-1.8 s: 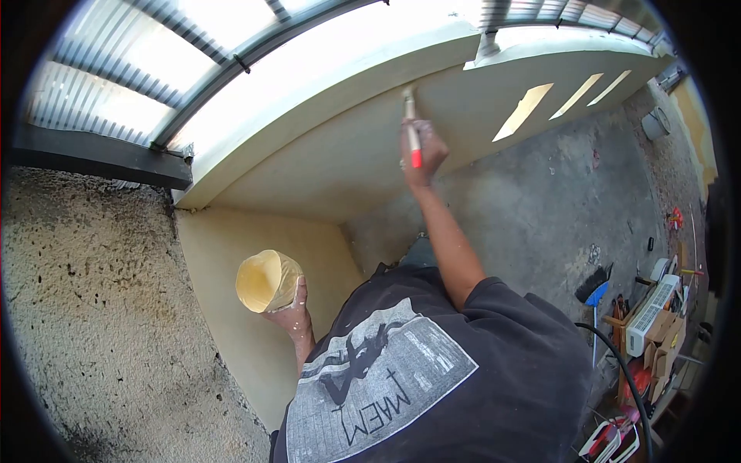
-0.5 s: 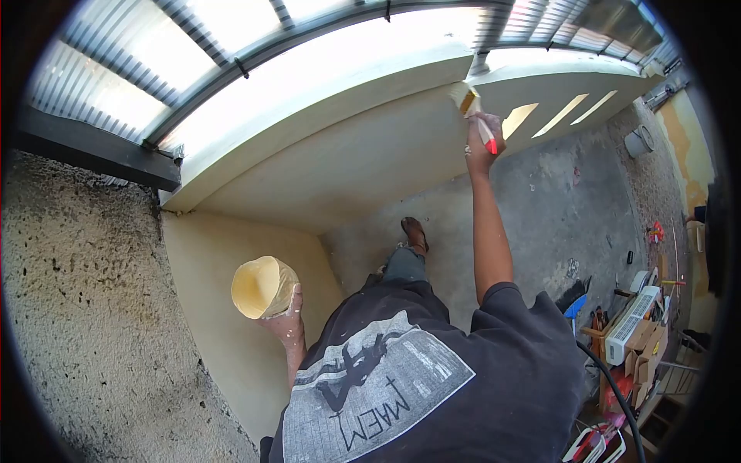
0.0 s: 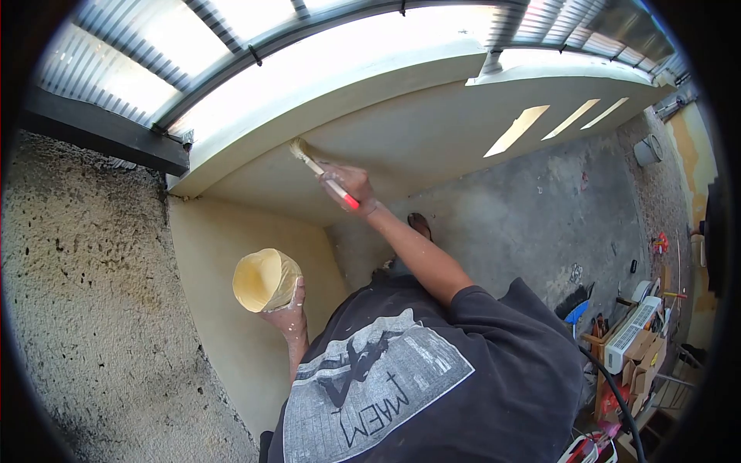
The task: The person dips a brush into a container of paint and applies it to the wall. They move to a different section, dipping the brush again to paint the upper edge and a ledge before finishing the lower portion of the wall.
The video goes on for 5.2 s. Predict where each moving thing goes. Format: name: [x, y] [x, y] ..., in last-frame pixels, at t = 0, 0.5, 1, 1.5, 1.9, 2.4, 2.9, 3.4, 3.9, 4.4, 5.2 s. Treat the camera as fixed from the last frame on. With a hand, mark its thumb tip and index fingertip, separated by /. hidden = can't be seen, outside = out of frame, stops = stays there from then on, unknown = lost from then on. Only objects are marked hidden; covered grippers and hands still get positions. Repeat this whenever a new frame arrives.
paintbrush with red-tipped wooden handle: [323, 175] [465, 117] [430, 129] [311, 180] [406, 133] [281, 194] [465, 128] [311, 176] [431, 132] [321, 224] [460, 197]
small cream paint container: [266, 280] [262, 287] [266, 280] [259, 290] [254, 300] [254, 290] [247, 293] [257, 282] [251, 293] [281, 301] [438, 353]
left hand: [300, 279]/[248, 279] [294, 283]/[248, 284] [300, 278]/[252, 277] [289, 287]/[245, 290] [282, 294]/[243, 299] [286, 285]/[245, 286] [277, 287]/[240, 289] [289, 280]/[246, 279] [283, 288]/[241, 289] [311, 299]/[265, 298] [460, 329]/[423, 371]
right hand: [330, 175]/[330, 168] [453, 118]/[457, 118] [423, 129]/[428, 128] [307, 177]/[312, 177] [400, 136]/[408, 135] [288, 191]/[292, 191] [445, 128]/[449, 126] [312, 177]/[312, 173] [420, 133]/[421, 131] [321, 227]/[321, 223] [459, 190]/[457, 189]

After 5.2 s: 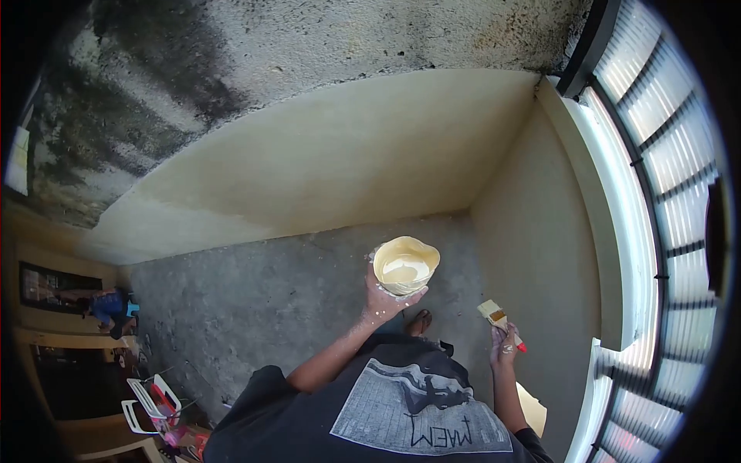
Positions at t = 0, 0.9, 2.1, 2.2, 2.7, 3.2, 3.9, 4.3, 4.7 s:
paintbrush with red-tipped wooden handle: [502, 325] [444, 441] outside outside outside outside outside stops
small cream paint container: [405, 266] [321, 440] outside outside outside stops
left hand: [424, 291]/[390, 250] [342, 450]/[311, 433] outside outside outside stops
right hand: [510, 324]/[509, 324] [450, 442]/[451, 437] outside outside outside outside outside stops

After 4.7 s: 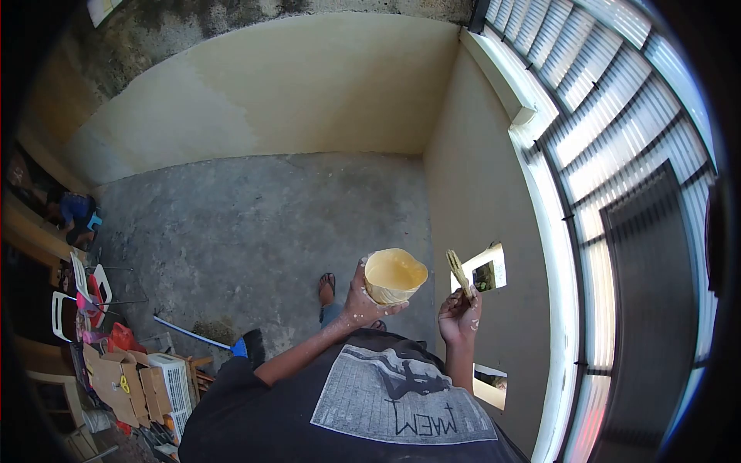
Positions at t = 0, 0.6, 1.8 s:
paintbrush with red-tipped wooden handle: [463, 281] [468, 279] [475, 264]
small cream paint container: [394, 277] [400, 277] [413, 286]
left hand: [406, 306]/[381, 260] [410, 306]/[387, 259] [417, 318]/[401, 258]
right hand: [474, 287]/[466, 285] [482, 284]/[473, 275] [459, 267]/[465, 255]

